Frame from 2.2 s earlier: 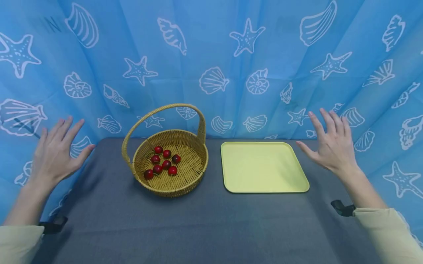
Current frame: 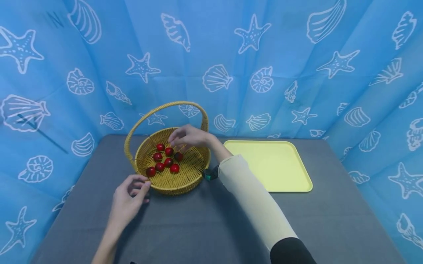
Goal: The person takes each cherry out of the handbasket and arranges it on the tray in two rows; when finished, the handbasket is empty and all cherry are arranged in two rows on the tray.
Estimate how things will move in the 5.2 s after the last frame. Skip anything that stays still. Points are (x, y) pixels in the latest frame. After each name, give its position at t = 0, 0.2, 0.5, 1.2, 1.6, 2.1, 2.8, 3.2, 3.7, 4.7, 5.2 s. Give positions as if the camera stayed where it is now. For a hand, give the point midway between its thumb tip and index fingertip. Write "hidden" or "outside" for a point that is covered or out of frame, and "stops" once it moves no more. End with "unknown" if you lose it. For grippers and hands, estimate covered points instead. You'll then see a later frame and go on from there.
dark red cherry: (178, 156) (178, 156) (178, 156) (178, 159) (176, 156) (179, 150) (216, 139) (231, 137) (237, 142) (235, 147) (234, 149)
right hand: (175, 144) (174, 143) (176, 147) (181, 160) (178, 157) (182, 151) (219, 141) (234, 140) (238, 143) (237, 150) (238, 145)

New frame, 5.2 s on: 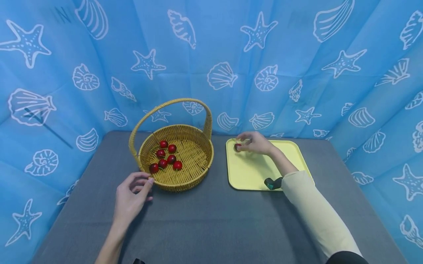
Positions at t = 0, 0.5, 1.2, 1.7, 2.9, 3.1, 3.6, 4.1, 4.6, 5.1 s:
right hand: (241, 144) (233, 141) (205, 146) (184, 145) (176, 144) (176, 146) (176, 150) (176, 153) (176, 148) (180, 145)

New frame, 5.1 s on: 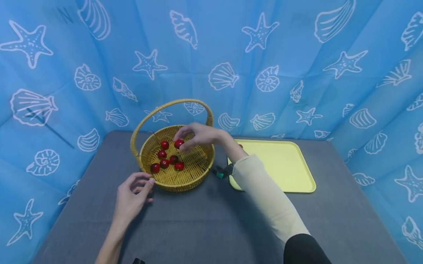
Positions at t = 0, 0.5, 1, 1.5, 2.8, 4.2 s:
red cherry: (179, 144) (204, 142) (235, 137) (252, 140) (253, 148) (252, 149)
right hand: (181, 145) (207, 145) (238, 140) (255, 143) (256, 148) (235, 142)

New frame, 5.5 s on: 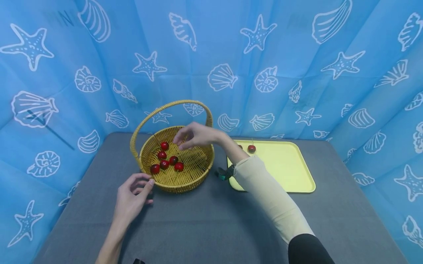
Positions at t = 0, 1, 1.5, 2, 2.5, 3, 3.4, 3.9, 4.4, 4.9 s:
red cherry: (173, 161) (173, 161) (172, 162) (176, 157) (181, 149) (199, 143) (223, 138) (251, 136) (264, 141) (267, 149)
right hand: (180, 147) (177, 156) (176, 161) (179, 157) (183, 150) (202, 145) (227, 141) (254, 140) (266, 143) (269, 149)

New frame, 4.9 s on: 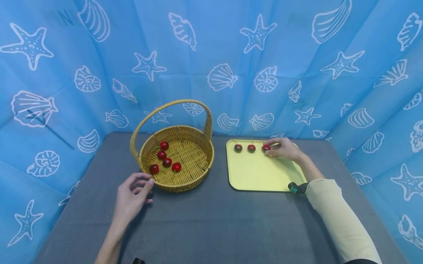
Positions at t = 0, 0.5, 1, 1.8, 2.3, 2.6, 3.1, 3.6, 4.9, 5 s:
right hand: (269, 149) (268, 148) (270, 143) (241, 144) (218, 146) (202, 147) (181, 148) (174, 147) (178, 169) (178, 169)

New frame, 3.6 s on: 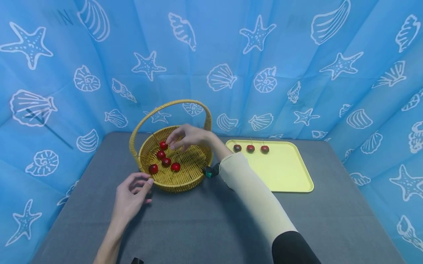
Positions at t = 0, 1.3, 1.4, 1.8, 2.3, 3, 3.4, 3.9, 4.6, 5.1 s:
bright red cherry: (175, 167) (174, 168) (174, 169) (173, 161) (184, 149) (222, 136) (246, 137) (268, 136) (278, 147) (279, 149)
right hand: (173, 147) (177, 169) (177, 169) (176, 163) (186, 151) (225, 137) (248, 140) (271, 138) (281, 148) (283, 149)

